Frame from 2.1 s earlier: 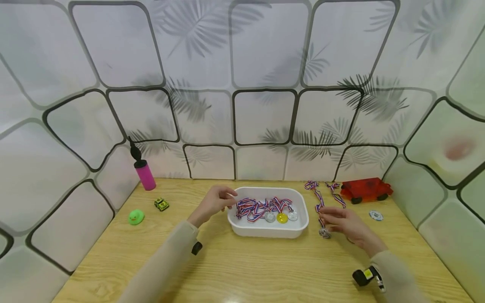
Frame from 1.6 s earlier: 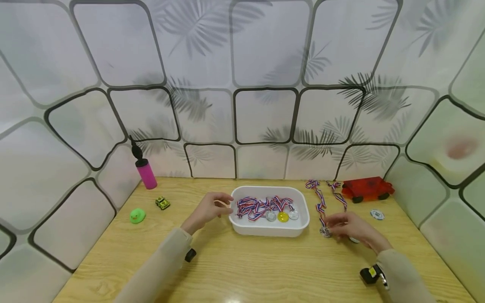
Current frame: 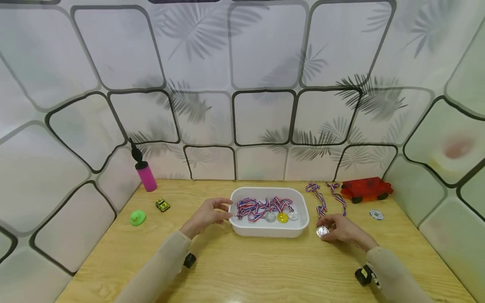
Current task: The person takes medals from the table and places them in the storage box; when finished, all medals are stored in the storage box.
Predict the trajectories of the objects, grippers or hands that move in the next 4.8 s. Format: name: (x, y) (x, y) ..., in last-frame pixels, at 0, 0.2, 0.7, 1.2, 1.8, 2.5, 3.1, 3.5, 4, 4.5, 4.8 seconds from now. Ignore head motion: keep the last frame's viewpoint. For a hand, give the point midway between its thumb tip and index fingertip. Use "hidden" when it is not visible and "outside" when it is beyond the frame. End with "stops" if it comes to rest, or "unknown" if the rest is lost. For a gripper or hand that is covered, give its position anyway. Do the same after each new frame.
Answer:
silver medal with striped ribbon: (322, 230) (322, 229) (322, 215) (322, 201) (324, 180) (320, 161) (304, 173) (294, 181) (275, 186) (259, 195) (250, 195)
right hand: (319, 233) (318, 228) (319, 213) (320, 194) (321, 171) (317, 149) (301, 161) (288, 171) (272, 178) (255, 189) (248, 190)

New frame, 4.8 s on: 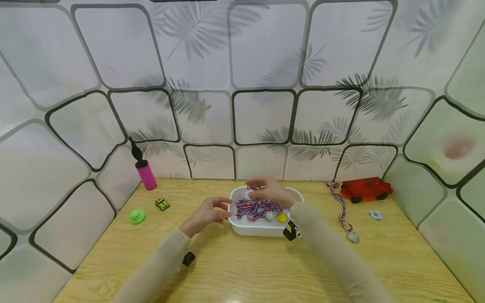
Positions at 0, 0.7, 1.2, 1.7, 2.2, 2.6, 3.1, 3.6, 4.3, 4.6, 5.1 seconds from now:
silver medal with striped ribbon: (249, 194) (240, 208) (239, 212) stops
right hand: (247, 190) (241, 207) (241, 211) (241, 211) (245, 207) (258, 203) (291, 203) (316, 206) (337, 213) (347, 224) (348, 231)

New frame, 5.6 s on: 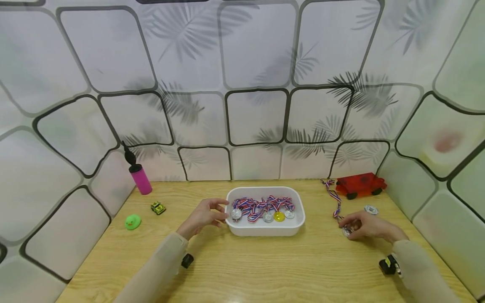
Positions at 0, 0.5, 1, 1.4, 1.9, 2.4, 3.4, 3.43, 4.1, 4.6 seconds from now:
silver medal with striped ribbon: (340, 221) (342, 225) (330, 210) (326, 195) (324, 183) (321, 169) (295, 159) (294, 159) (284, 168) (272, 179)
right hand: (342, 231) (337, 225) (331, 208) (327, 190) (323, 172) (319, 160) (291, 149) (290, 149) (282, 160) (267, 172)

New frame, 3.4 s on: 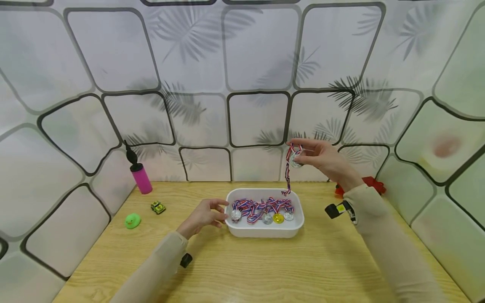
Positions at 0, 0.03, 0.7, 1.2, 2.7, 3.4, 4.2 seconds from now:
silver medal with striped ribbon: (295, 160) (293, 160) (286, 169) (273, 180) (250, 204) (250, 213) (251, 217)
right hand: (291, 151) (290, 151) (282, 162) (267, 174) (248, 201) (249, 209) (250, 213)

